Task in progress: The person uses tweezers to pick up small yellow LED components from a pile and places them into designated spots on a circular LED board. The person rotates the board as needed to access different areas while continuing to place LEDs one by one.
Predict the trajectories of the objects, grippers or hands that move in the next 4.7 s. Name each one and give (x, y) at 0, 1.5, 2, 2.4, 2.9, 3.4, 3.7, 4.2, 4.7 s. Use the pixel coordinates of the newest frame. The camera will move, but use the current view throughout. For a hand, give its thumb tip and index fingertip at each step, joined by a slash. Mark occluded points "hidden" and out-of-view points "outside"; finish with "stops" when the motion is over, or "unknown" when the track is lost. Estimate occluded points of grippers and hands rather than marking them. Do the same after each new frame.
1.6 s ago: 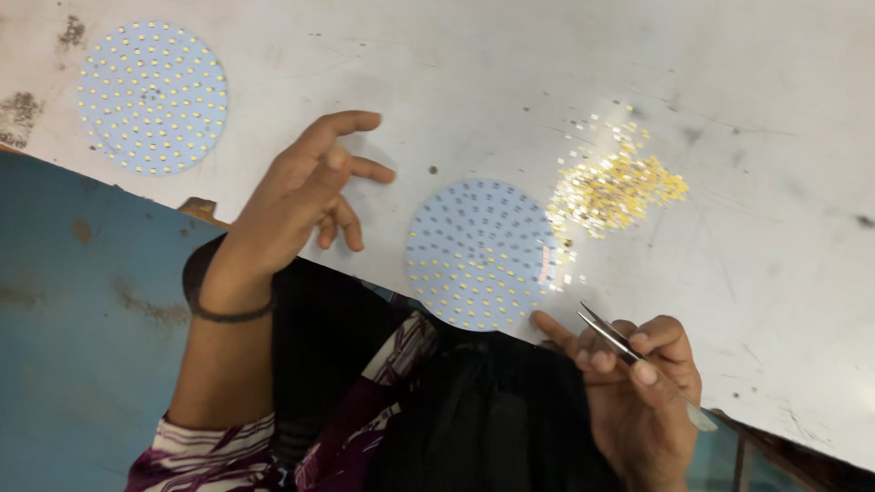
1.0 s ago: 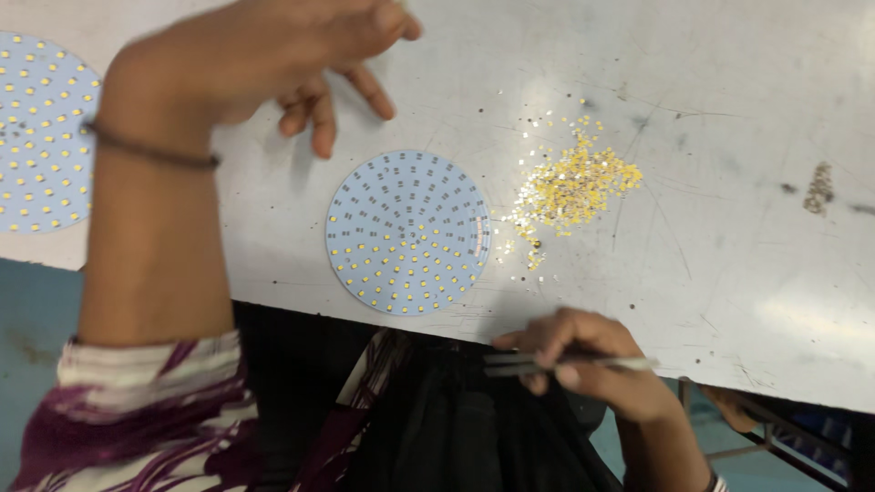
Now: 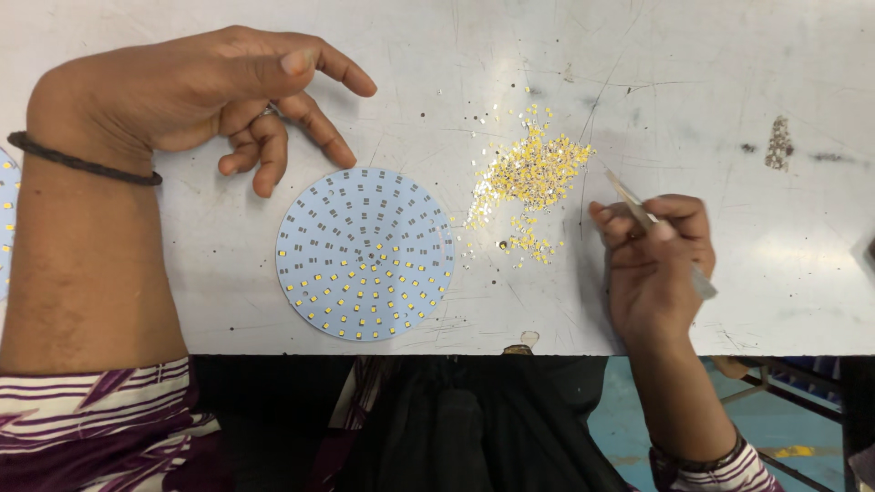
metal tweezers: (659, 234) (666, 210) (688, 255) (742, 320) (643, 326) (634, 317) stops
partly filled round blue LED board: (365, 254) (365, 254) (365, 254) (365, 254) (365, 254) (365, 254) (365, 254) (374, 255) (383, 260)
left hand: (311, 64)/(360, 86) (326, 90)/(358, 95) (374, 49)/(424, 60) (390, 49)/(395, 25) (209, 207)/(240, 184) (223, 191)/(230, 170) (242, 193)/(264, 162) (344, 175)/(322, 136) (365, 200)/(341, 149)
right hand: (657, 225)/(652, 215) (697, 195)/(698, 213) (737, 242)/(731, 259) (738, 286)/(701, 273) (613, 299)/(620, 294) (601, 295)/(616, 290) (603, 300)/(615, 294) (611, 301)/(615, 293) (604, 298)/(613, 286)

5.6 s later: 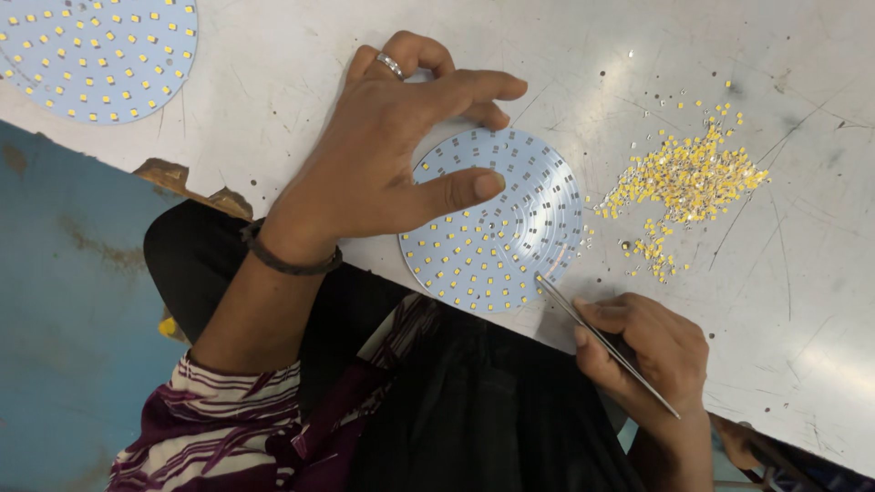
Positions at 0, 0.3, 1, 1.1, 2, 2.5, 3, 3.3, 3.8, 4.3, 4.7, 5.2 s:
metal tweezers: (607, 346) (609, 344) (655, 313) (650, 311) (622, 353) (685, 329) (670, 348) (668, 349) (600, 344) (587, 333) (697, 356) (676, 336)
small yellow LED chip: hidden hidden hidden hidden hidden (624, 254) (606, 271) (604, 274) (529, 271) (520, 264) hidden hidden
left hand: (508, 193)/(510, 95) (506, 191)/(516, 85) (508, 194)/(517, 96) (510, 196)/(519, 96) (503, 199)/(512, 93) (505, 208)/(521, 105) (503, 211)/(519, 110) (503, 212)/(522, 110) (501, 216)/(518, 89) (496, 223)/(519, 92) (497, 215)/(523, 96) (499, 215)/(523, 104)
right hand: (577, 324)/(593, 313) (576, 326)/(597, 312) (627, 283)/(644, 269) (623, 285)/(640, 270) (583, 335)/(604, 325) (656, 306)/(672, 296) (640, 317)/(659, 306) (635, 320)/(657, 308) (569, 322)/(584, 309) (552, 311)/(569, 297) (665, 323)/(681, 316) (644, 312)/(665, 298)

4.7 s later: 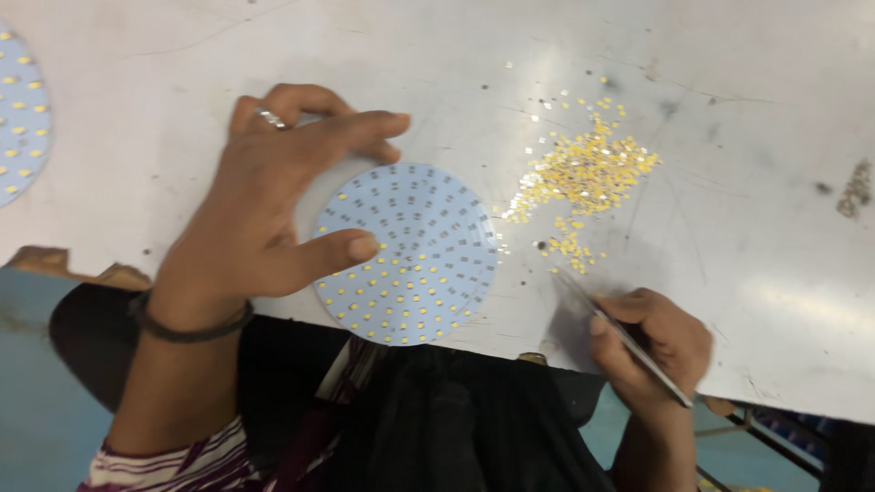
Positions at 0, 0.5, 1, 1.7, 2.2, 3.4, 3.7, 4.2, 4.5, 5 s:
metal tweezers: (623, 338) (602, 322) (598, 327) (545, 366) (537, 355) (544, 358) (509, 360) (478, 368) (465, 365) (477, 369)
partly filled round blue LED board: (405, 254) (410, 254) (409, 256) (398, 255) (398, 257) (406, 254) (392, 260) (389, 260) (384, 261) (390, 256)
small yellow LED chip: hidden (542, 255) (536, 262) (476, 302) hidden hidden hidden hidden hidden hidden
small yellow LED chip: hidden hidden hidden hidden hidden (469, 298) (449, 291) hidden hidden hidden
left hand: (385, 248)/(396, 122) (387, 247)/(400, 128) (386, 250)/(398, 132) (388, 242)/(391, 124) (387, 246)/(393, 128) (394, 235)/(399, 116) (396, 244)/(389, 129) (385, 228)/(382, 121) (384, 227)/(383, 116) (385, 219)/(385, 110)
right hand: (591, 311)/(605, 301) (571, 303)/(587, 287) (567, 313)/(583, 293) (514, 344)/(531, 334) (502, 344)/(516, 327) (510, 341)/(524, 328) (481, 333)/(497, 327) (451, 344)/(470, 331) (443, 334)/(464, 328) (456, 338)/(476, 331)

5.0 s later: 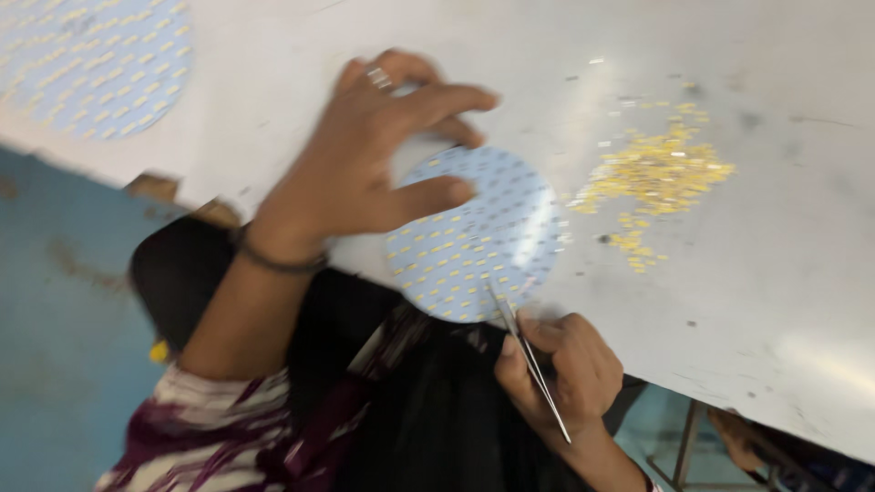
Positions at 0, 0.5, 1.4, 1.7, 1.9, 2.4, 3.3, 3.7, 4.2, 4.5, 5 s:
metal tweezers: (530, 362) (685, 364) (686, 374) (603, 377) (606, 363) (688, 352) (674, 348) (679, 352) (607, 359) (660, 374) (682, 344)
partly filled round blue LED board: (474, 234) (523, 229) (510, 235) (492, 235) (488, 235) (508, 230) (527, 230) (511, 231) (492, 235) (504, 229) (516, 234)
small yellow LED chip: hidden (642, 281) (638, 289) (538, 304) (537, 295) hidden hidden hidden hidden hidden hidden
small yellow LED chip: hidden hidden hidden hidden hidden hidden (624, 272) (623, 277) (537, 293) hidden hidden
left hand: (477, 197)/(491, 100) (505, 190)/(507, 96) (488, 195)/(500, 107) (491, 198)/(496, 110) (486, 202)/(491, 110) (496, 194)/(509, 107) (516, 195)/(514, 111) (497, 200)/(508, 110) (485, 209)/(495, 116) (488, 203)/(504, 109) (500, 205)/(512, 105)
right hand: (513, 328)/(533, 325) (664, 333)/(679, 331) (661, 336)/(677, 333) (569, 349)/(588, 342) (574, 342)/(592, 333) (654, 325)/(663, 322) (650, 321)/(668, 316) (650, 324)/(665, 319) (570, 336)/(590, 326) (614, 333)/(627, 325) (653, 317)/(670, 311)

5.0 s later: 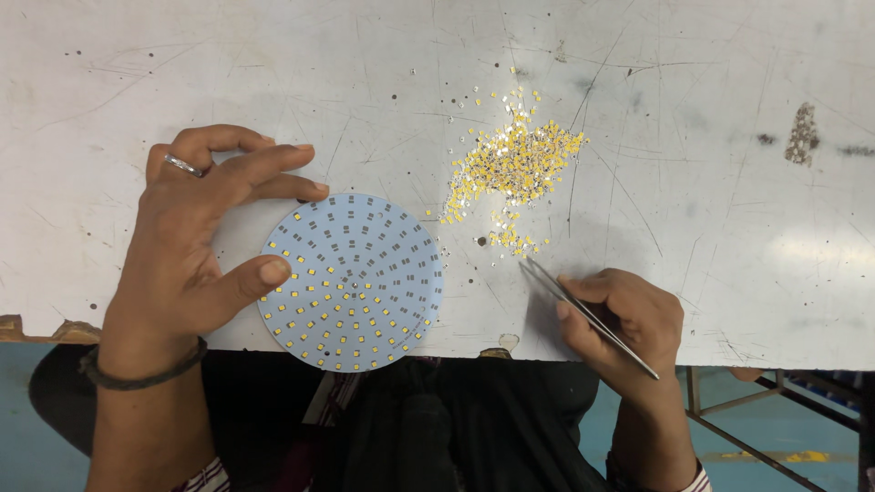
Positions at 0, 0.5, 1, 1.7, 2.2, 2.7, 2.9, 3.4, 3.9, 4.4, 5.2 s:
metal tweezers: (591, 318) (591, 316) (565, 344) (491, 360) (617, 306) (573, 340) (475, 355) (468, 363) (607, 298) (559, 346) (514, 394)
partly filled round blue LED board: (350, 283) (350, 282) (332, 290) (317, 293) (354, 281) (335, 287) (311, 295) (305, 298) (337, 287) (327, 290) (317, 298)
small yellow LED chip: hidden (522, 256) (484, 288) hidden hidden hidden hidden hidden hidden hidden hidden
small yellow LED chip: hidden hidden hidden hidden (544, 245) (492, 286) (402, 301) hidden hidden hidden hidden
left hand: (306, 267)/(307, 147) (304, 264)/(307, 151) (295, 274)/(299, 153) (291, 269)/(292, 153) (301, 262)/(301, 150) (285, 265)/(295, 154) (292, 274)/(292, 153) (282, 279)/(285, 160) (279, 266)/(286, 157) (272, 265)/(285, 164) (284, 274)/(288, 161)
right hand: (559, 299)/(573, 287) (558, 296)/(573, 287) (522, 325)/(532, 311) (465, 349)/(476, 332) (586, 290)/(599, 277) (528, 323)/(535, 307) (445, 341)/(454, 328) (441, 349)/(455, 334) (581, 277)/(590, 268) (530, 320)/(542, 311) (476, 368)/(491, 357)

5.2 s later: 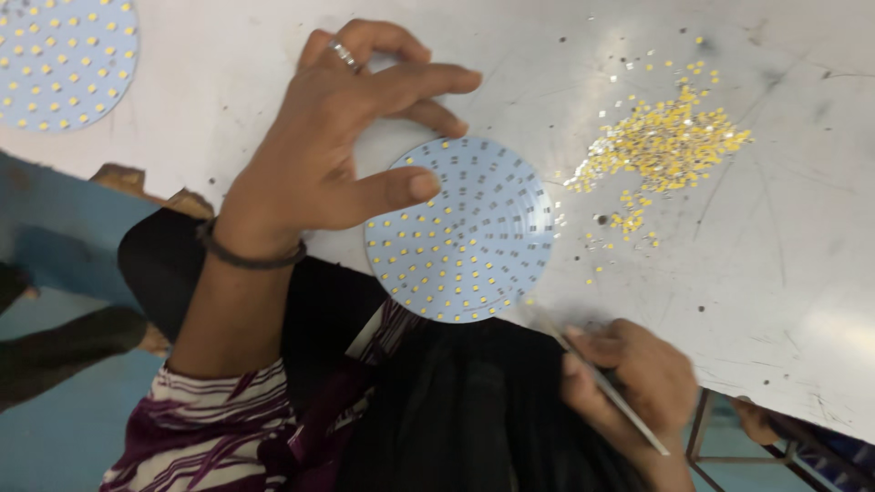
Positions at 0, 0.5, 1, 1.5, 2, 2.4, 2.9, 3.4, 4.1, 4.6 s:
metal tweezers: (602, 381) (585, 365) (644, 357) (635, 358) (550, 366) (665, 346) (653, 346) (585, 344) (647, 301) (643, 300)
partly filled round blue LED board: (459, 230) (452, 230) (472, 223) (464, 226) (452, 229) (469, 220) (477, 219) (459, 221) stops
small yellow LED chip: (589, 282) (589, 282) (589, 282) (576, 279) (499, 291) hidden hidden hidden hidden hidden
small yellow LED chip: (599, 269) (599, 269) (599, 269) (599, 269) (599, 269) (599, 269) (599, 269) (518, 272) hidden hidden
left hand: (443, 195)/(466, 78) (441, 195)/(458, 83) (458, 191)/(473, 87) (450, 192)/(469, 81) (442, 194)/(462, 80) (451, 186)/(471, 80) (460, 184)/(475, 82) (447, 185)/(462, 83) (441, 186)/(462, 78) (440, 187)/(461, 80)
right hand: (564, 346)/(584, 338) (552, 343)/(574, 334) (607, 324)/(636, 325) (605, 327)/(628, 327) (523, 334)/(545, 339) (632, 312)/(652, 310) (624, 312)/(645, 311) (551, 320)/(570, 312) (613, 273)/(631, 265) (612, 278)/(628, 266)

